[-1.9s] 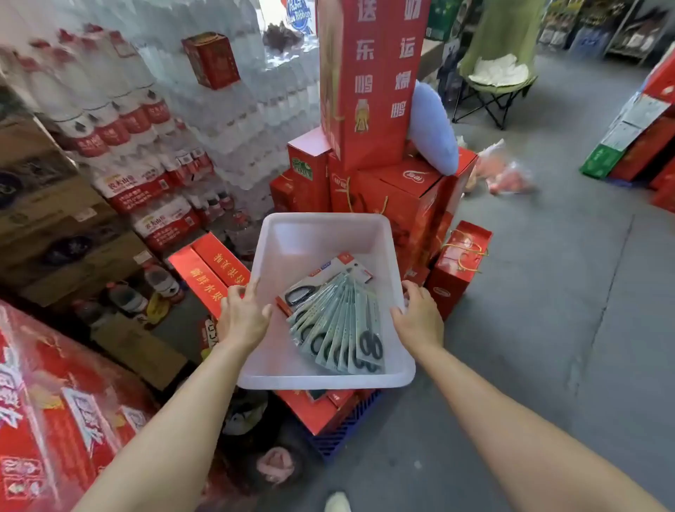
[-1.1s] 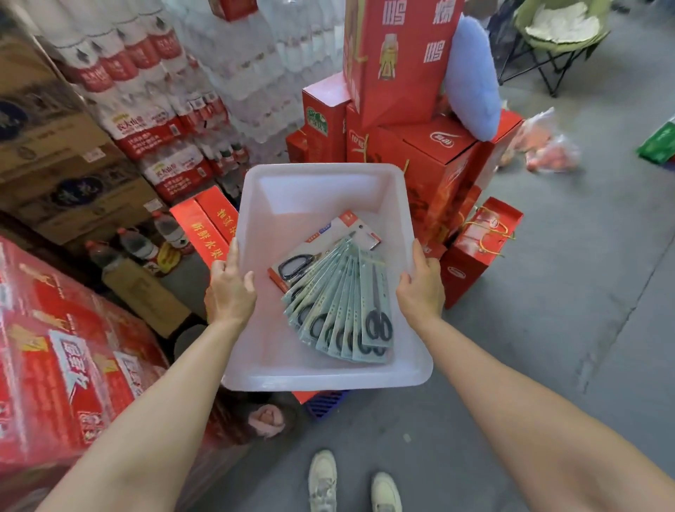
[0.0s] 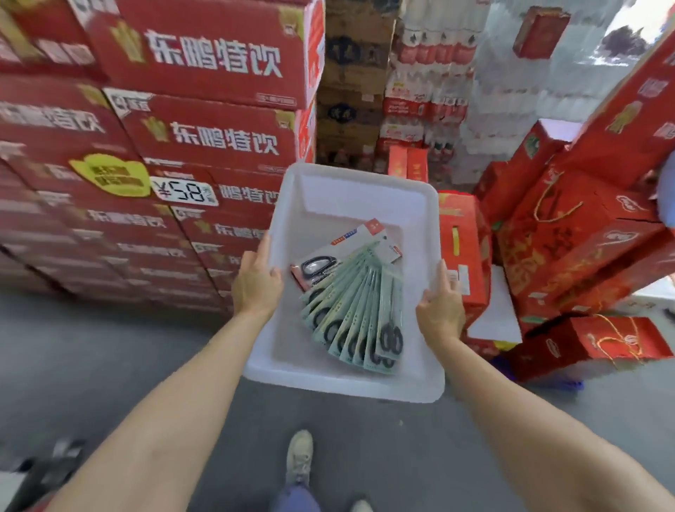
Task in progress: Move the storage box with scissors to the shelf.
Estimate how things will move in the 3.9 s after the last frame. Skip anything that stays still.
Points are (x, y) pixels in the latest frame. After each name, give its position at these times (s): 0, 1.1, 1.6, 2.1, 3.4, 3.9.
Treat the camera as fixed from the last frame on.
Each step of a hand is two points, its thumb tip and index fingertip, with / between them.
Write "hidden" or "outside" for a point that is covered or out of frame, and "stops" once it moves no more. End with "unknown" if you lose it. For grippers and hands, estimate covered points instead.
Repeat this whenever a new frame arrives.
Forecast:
white plastic storage box: (350, 281) outside outside outside outside outside
left hand: (273, 266)/(265, 229) outside outside outside outside outside
right hand: (432, 295)/(444, 260) (95, 234)/(78, 203) outside outside outside outside

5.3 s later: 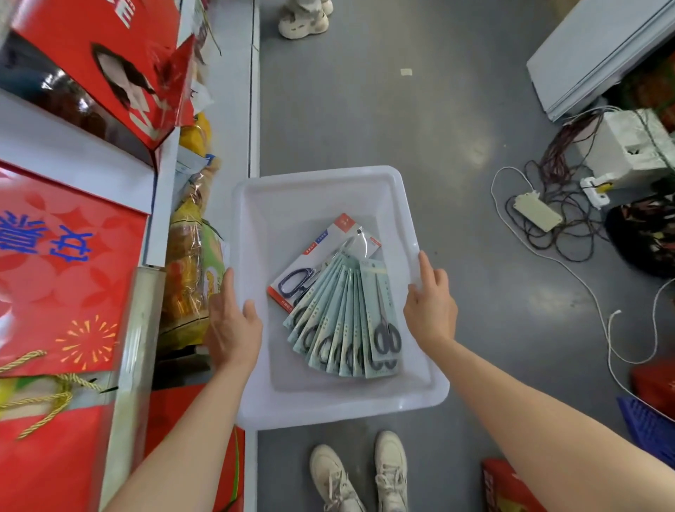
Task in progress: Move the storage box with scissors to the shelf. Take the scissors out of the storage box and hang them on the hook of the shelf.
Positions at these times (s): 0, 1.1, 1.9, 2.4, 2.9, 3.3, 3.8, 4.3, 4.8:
white plastic storage box: (332, 296) (339, 310) (339, 310) (339, 310) (339, 310) (339, 310) (339, 310) hidden hidden
scissors in pale green pack: (380, 311) (375, 302) (422, 298) (421, 302) (310, 268) hidden hidden hidden hidden
scissors in pale green pack: hidden (385, 353) (380, 318) (372, 307) (215, 284) hidden hidden hidden hidden
left hand: (248, 300)/(229, 270) (365, 305)/(363, 303) (369, 318)/(354, 300) (360, 302)/(356, 300) (217, 286)/(199, 273) unknown
right hand: (418, 287)/(423, 254) (410, 315)/(409, 282) (446, 299)/(440, 281) (445, 304)/(439, 284) (343, 258)/(330, 236) unknown

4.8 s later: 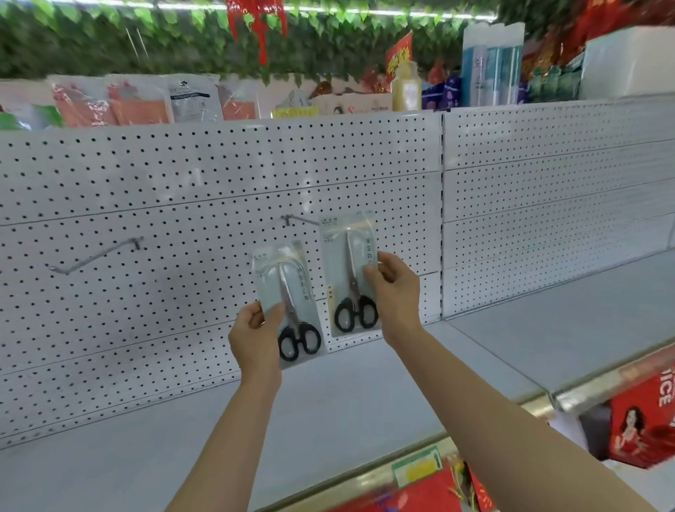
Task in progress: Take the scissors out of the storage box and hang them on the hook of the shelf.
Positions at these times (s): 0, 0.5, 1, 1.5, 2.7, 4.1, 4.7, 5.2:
scissors in pale green pack: (351, 274) (347, 277) (337, 278) (343, 273) (310, 305) hidden hidden hidden
scissors in pale green pack: (288, 304) (275, 298) (270, 290) (310, 287) (333, 278) (321, 266) stops
left hand: (281, 305)/(273, 301) (269, 300)/(260, 297) (265, 294)/(256, 291) (303, 287)/(295, 284) (336, 251)/(322, 213) (391, 320)/(371, 276) outside/(582, 487) outside
right hand: (368, 269)/(364, 258) (360, 269)/(357, 257) (350, 269)/(348, 261) (336, 262)/(334, 260) (344, 247)/(342, 247) (451, 305)/(459, 277) outside outside

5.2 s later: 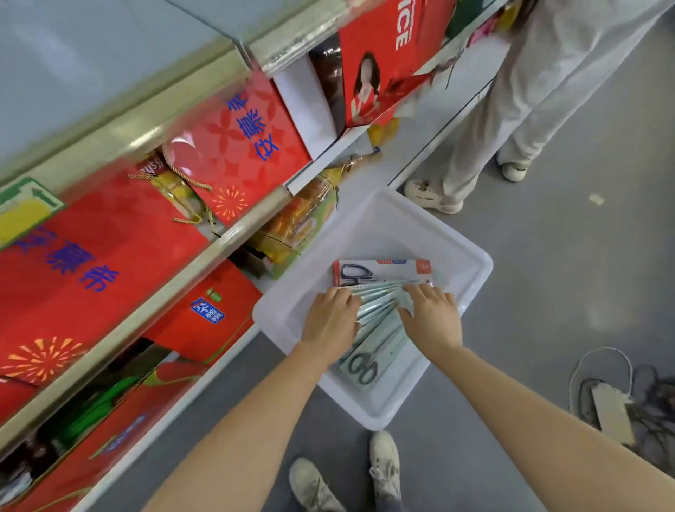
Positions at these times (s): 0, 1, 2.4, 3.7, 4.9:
scissors in pale green pack: (380, 348) (403, 307) (395, 280) hidden hidden
scissors in pale green pack: hidden (376, 348) (332, 265) hidden hidden
left hand: (357, 320)/(357, 301) (380, 298)/(385, 306) (332, 274)/(322, 265) unknown
right hand: (402, 307)/(406, 287) (417, 300)/(418, 289) (409, 267)/(408, 256) unknown

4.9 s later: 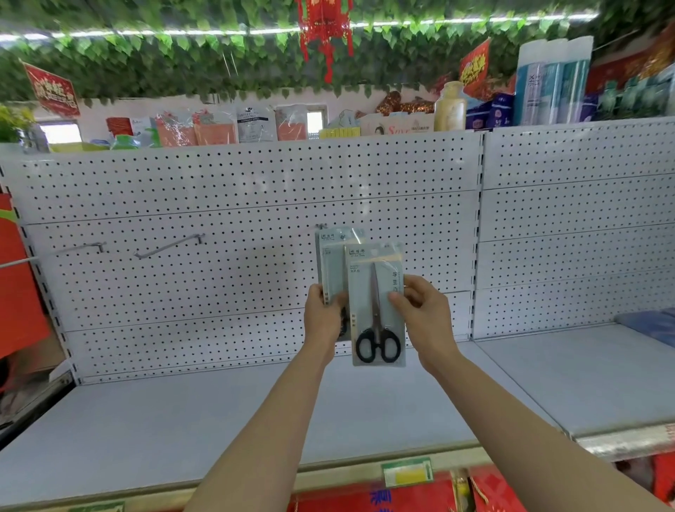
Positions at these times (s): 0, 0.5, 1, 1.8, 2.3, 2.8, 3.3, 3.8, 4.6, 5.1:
scissors in pale green pack: (376, 305) (363, 296) (346, 290) (345, 281) (334, 278) stops
left hand: (343, 292)/(337, 291) (335, 287)/(325, 287) (353, 258)/(345, 233) (345, 258)/(338, 232) (377, 320)/(363, 290) outside/(568, 495) outside outside outside outside
right hand: (394, 294)/(390, 281) (378, 282)/(375, 272) (357, 274)/(354, 265) (355, 270)/(356, 272) (425, 309)/(437, 285) outside/(625, 486) outside outside outside outside

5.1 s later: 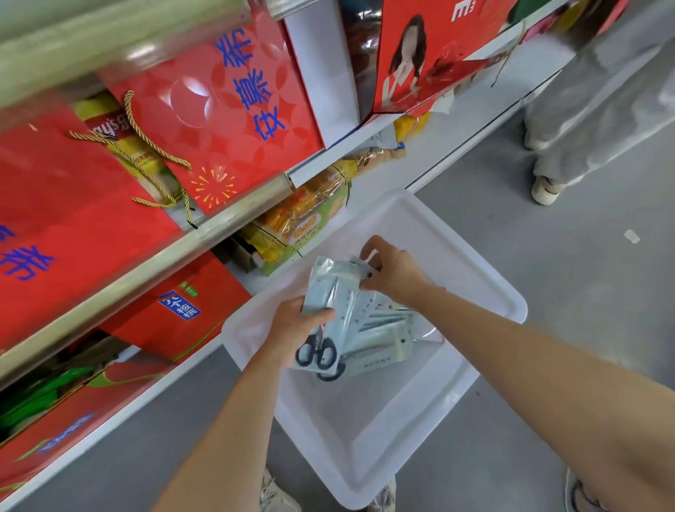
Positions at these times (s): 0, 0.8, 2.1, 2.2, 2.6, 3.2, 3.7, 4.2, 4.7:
scissors in pale green pack: (327, 315) (2, 207) hidden hidden hidden hidden hidden hidden hidden
scissors in pale green pack: (362, 296) (144, 159) hidden hidden hidden hidden hidden hidden hidden
left hand: (334, 314)/(331, 305) outside unknown
right hand: (358, 286)/(364, 258) (153, 122)/(144, 86) unknown

